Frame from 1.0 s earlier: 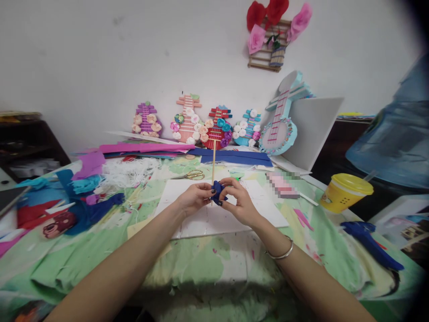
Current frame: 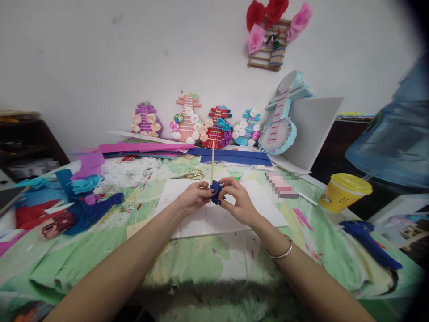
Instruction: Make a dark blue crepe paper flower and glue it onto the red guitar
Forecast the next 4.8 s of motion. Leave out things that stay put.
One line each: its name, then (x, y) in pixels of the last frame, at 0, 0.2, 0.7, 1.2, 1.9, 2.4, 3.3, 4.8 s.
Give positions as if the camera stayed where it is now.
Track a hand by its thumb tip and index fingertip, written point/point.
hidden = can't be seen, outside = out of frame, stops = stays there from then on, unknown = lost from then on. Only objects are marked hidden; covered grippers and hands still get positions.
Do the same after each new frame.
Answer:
dark blue crepe paper flower: (216, 192) (216, 193) (221, 207) (219, 207) (220, 209) (220, 210) (222, 201) (218, 197)
thin wooden stick: (213, 165) (215, 166) (234, 178) (234, 179) (235, 179) (237, 179) hidden hidden
left hand: (218, 192)/(209, 188) (218, 193)/(206, 189) (224, 211)/(211, 200) (224, 210)/(211, 199) (223, 210)/(211, 200) (224, 210)/(213, 201) (219, 197)/(216, 193) (220, 190)/(216, 183)
right hand: (219, 201)/(221, 202) (221, 196)/(223, 197) (228, 187)/(229, 188) (228, 186)/(227, 186) (230, 185)/(230, 187) (232, 183)/(234, 188) (228, 184)/(221, 184) (224, 193)/(222, 187)

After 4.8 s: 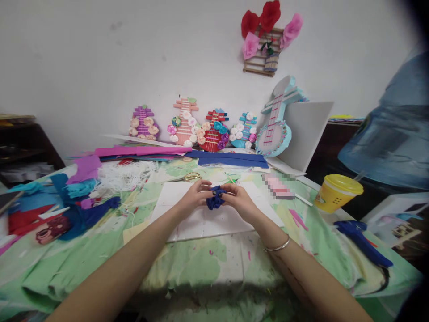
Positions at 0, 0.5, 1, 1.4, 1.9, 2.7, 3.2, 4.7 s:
left hand: (216, 192)/(213, 185) (217, 197)/(216, 189) (217, 197)/(218, 190) (217, 198)/(217, 189) (214, 198)/(218, 191) (211, 197)/(215, 193) (210, 198)/(215, 194) (216, 192)/(219, 187)
right hand: (220, 195)/(219, 189) (220, 198)/(218, 188) (223, 195)/(218, 189) (223, 195)/(219, 194) (222, 197)/(218, 197) (221, 198)/(221, 201) (220, 201)/(220, 202) (223, 194)/(219, 191)

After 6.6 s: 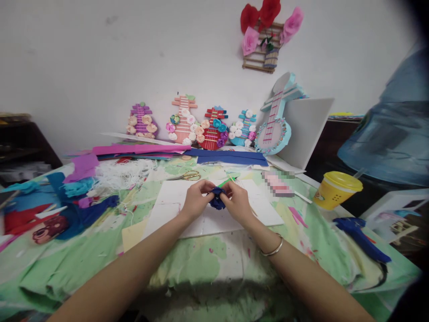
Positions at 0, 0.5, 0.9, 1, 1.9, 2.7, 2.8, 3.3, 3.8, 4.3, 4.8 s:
right hand: (224, 194)/(222, 194) (223, 194)/(223, 194) (223, 194)/(223, 196) (223, 194)/(222, 196) (224, 190)/(215, 191) (222, 193)/(214, 196) (222, 194)/(214, 197) (220, 195)/(210, 186) (226, 193)/(223, 190) stops

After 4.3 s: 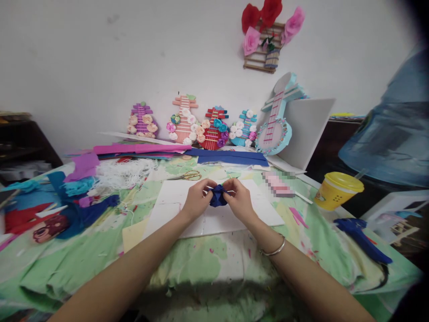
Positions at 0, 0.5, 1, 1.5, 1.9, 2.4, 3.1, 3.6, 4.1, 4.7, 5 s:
left hand: (209, 193)/(218, 188) (212, 193)/(220, 187) (213, 189)/(222, 185) (214, 190)/(220, 187) (214, 192)/(218, 191) (216, 192)/(219, 189) (217, 189)/(218, 191) (215, 192)/(213, 195) (213, 191)/(217, 192) (213, 190)/(216, 189) (217, 194)/(214, 182)

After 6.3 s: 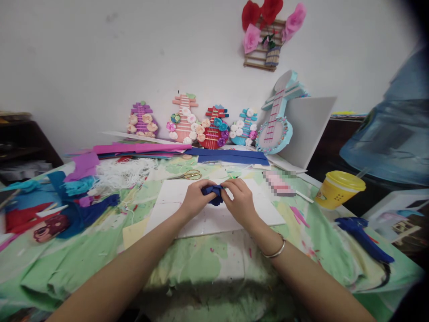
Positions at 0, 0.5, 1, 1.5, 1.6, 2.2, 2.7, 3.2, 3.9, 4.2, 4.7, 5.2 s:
left hand: (214, 193)/(218, 189) (213, 194)/(218, 189) (211, 190)/(215, 186) (214, 190)/(218, 189) (214, 192)/(219, 189) (215, 194)/(219, 194) (214, 189)/(219, 187) (214, 192)/(219, 191) (217, 194)/(216, 183) (213, 192)/(216, 185) (214, 184)/(215, 183) (214, 183)/(215, 185)
right hand: (224, 189)/(219, 186) (223, 191)/(216, 188) (218, 196)/(211, 195) (223, 192)/(213, 188) (223, 191)/(214, 188) (220, 194)/(215, 196) (224, 192)/(218, 184) (224, 193)/(220, 192) (227, 191)/(228, 190) (224, 193)/(222, 188) (223, 192)/(220, 190) (220, 191)/(221, 191)

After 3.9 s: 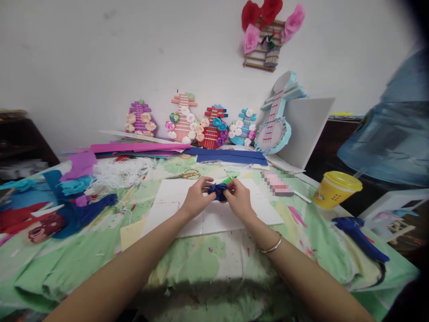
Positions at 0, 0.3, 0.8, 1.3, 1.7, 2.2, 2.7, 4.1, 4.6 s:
left hand: (216, 193)/(215, 183) (212, 192)/(214, 184) (213, 183)/(214, 183) (213, 183)/(214, 185) (213, 191)/(212, 179) (212, 189)/(212, 182) (217, 190)/(218, 187) stops

